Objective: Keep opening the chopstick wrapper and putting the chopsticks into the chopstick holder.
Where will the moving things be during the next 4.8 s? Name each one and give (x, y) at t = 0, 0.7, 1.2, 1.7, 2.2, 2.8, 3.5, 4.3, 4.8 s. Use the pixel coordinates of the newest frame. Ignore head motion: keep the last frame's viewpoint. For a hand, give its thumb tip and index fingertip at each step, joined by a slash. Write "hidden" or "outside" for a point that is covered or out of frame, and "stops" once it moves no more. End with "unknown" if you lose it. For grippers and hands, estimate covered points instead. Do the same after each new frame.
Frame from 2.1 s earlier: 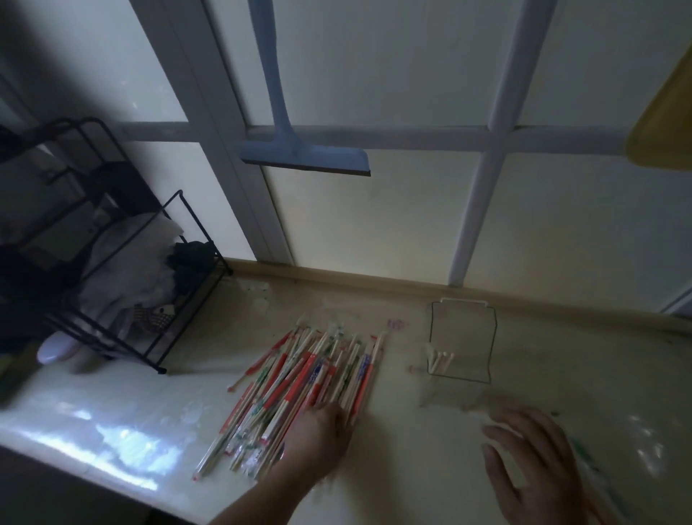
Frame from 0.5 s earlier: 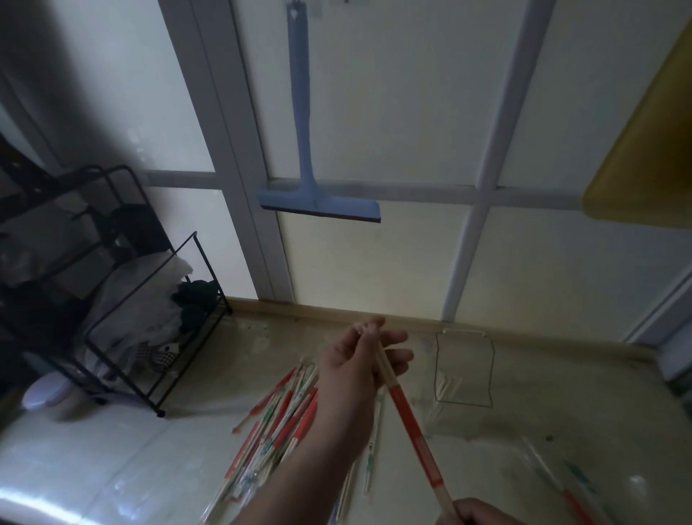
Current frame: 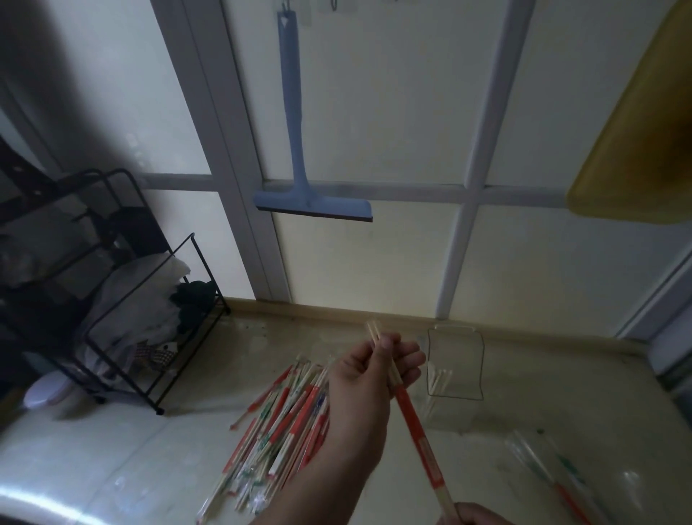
wooden chopstick pair: hidden (387, 385) (422, 371) (463, 354) (510, 335) (463, 365) (437, 388) stops
red chopstick wrapper: hidden (419, 436) (472, 455) (523, 474) (574, 493) stops
pale wooden chopstick pair: (368, 440) (368, 440) (368, 440) hidden hidden hidden hidden (376, 423) (408, 469)
clear wrapper with green print: (368, 440) (368, 440) (368, 440) hidden hidden hidden hidden (376, 423) (408, 469)

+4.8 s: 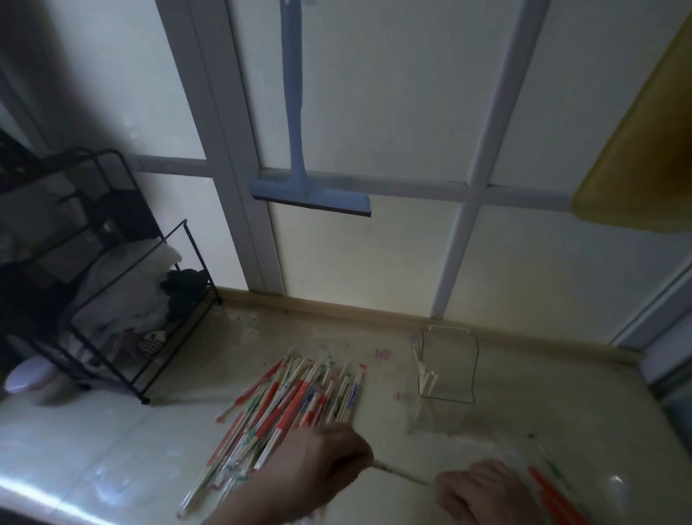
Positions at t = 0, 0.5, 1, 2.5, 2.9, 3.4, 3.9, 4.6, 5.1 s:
pale wooden chopstick pair: (395, 472) (430, 415) hidden (433, 406) (431, 389) (410, 367) (410, 353) (505, 388) (515, 362)
clear wrapper with green print: (395, 472) (430, 415) hidden (447, 431) (442, 408) (446, 412) (560, 489) hidden hidden
left hand: (374, 459)/(374, 456) (398, 328)/(420, 331) unknown
right hand: (434, 499)/(444, 497) (440, 481)/(437, 500) unknown

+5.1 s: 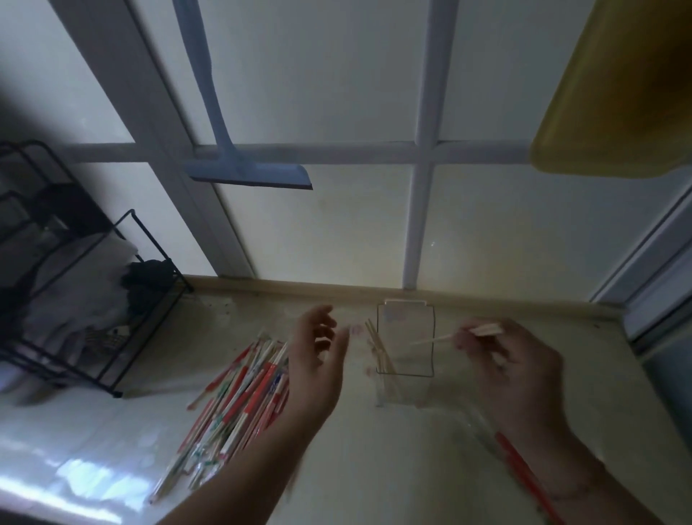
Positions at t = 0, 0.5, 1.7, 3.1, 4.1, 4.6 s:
pale wooden chopstick pair: (452, 337) (386, 362) (478, 327) (451, 355) (389, 357) (386, 361)
left hand: (348, 328)/(337, 308) (398, 366)/(381, 325) (379, 358)/(360, 322) (427, 410)/(424, 385) (405, 366)/(391, 352) (397, 377)/(383, 350)
right hand: (460, 333)/(462, 332) (385, 371)/(385, 369) (496, 325)/(497, 324) (450, 350)/(440, 362) (387, 367)/(384, 360) (389, 372)/(379, 348)

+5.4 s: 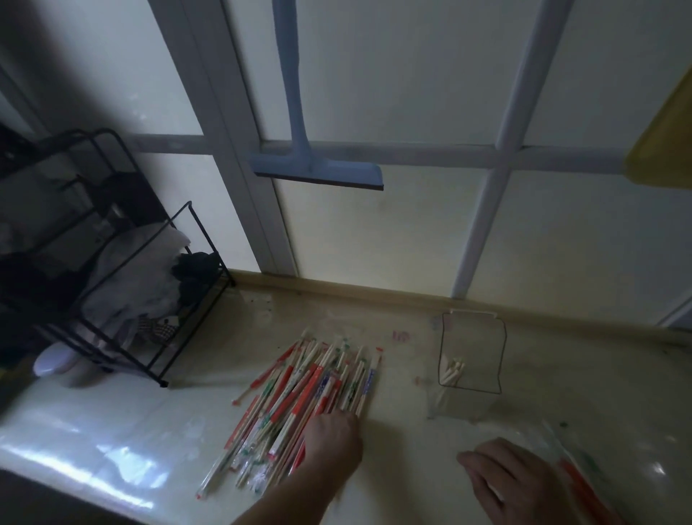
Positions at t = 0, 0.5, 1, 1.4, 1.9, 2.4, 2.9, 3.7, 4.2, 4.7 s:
blue-patterned chopstick pair: (362, 398) (356, 445) (398, 424) (424, 414) (397, 402) (406, 401) (411, 387) hidden hidden (515, 438)
clear chopstick wrapper: (362, 398) (356, 445) (398, 423) (424, 413) (401, 405) (420, 421) (430, 411) hidden hidden (611, 493)
left hand: (351, 425)/(346, 421) (339, 438)/(340, 440) (378, 424)/(378, 433) (405, 416)/(407, 415) (332, 304)/(360, 300) (370, 325)/(406, 340) (345, 310)/(373, 311) unknown
right hand: (478, 459)/(470, 467) (418, 443)/(420, 394) (460, 412)/(459, 424) (492, 399)/(488, 420) (455, 508)/(448, 503) outside/(441, 499) (469, 481)/(455, 484) unknown

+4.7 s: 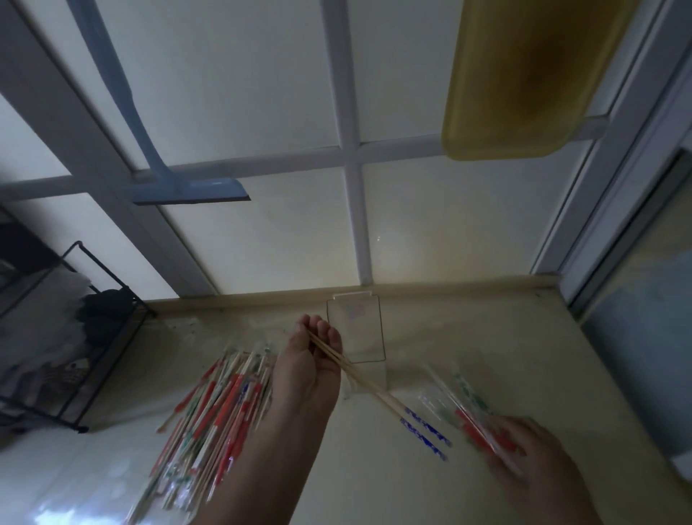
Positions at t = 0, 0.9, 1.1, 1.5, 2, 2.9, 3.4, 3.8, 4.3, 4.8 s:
blue-patterned chopstick pair: (378, 393) (349, 364) (330, 359) (360, 359) (352, 337) (341, 359) (339, 361) hidden hidden hidden
clear chopstick wrapper: (474, 420) (433, 393) (433, 393) (433, 393) (433, 393) (433, 393) (433, 393) (459, 404) (451, 396) (451, 396)
left hand: (304, 320)/(314, 315) (324, 358)/(352, 355) (344, 353)/(352, 369) (376, 379)/(367, 384) (335, 356)/(318, 324) (311, 374)/(325, 351) (355, 436)/(378, 405) (452, 478)/(469, 401) (356, 455)/(354, 452) (259, 427)/(253, 428)
right hand: (482, 459)/(480, 427) (386, 409)/(372, 399) (364, 417)/(351, 392) (342, 345)/(338, 352) (349, 316)/(353, 322) (348, 360)/(342, 351) (393, 400)/(390, 407) (470, 469)/(450, 428) (431, 444)/(423, 424) (326, 456)/(323, 418)

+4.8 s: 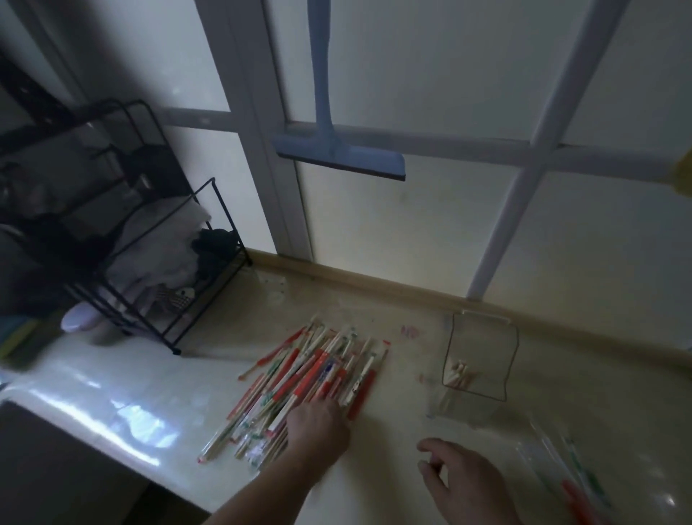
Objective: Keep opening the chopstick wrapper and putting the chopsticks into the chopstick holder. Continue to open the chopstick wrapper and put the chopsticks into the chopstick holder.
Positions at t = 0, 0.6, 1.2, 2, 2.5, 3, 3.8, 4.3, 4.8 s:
light wooden chopstick pair: hidden (339, 403) (394, 389) (423, 394) (435, 404) (431, 409) (478, 376) (581, 412) (639, 381)
clear wrapper with green band: hidden (336, 403) (393, 395) (426, 408) (447, 446) (450, 453) outside (606, 515) (624, 495)
left hand: (340, 415)/(330, 411) (335, 400)/(337, 397) (365, 325)/(384, 326) (394, 328)/(411, 333) (425, 370)/(441, 380) (396, 318)/(414, 333) (418, 298)/(435, 307) (456, 330)/(480, 333) (430, 338)/(446, 332)
right hand: (416, 481)/(420, 438) (391, 433)/(394, 432) (417, 476)/(405, 490) (449, 472)/(432, 488) (449, 479)/(434, 501) (459, 494)/(445, 506) outside (624, 445)/(605, 418) (678, 381)/(651, 377)

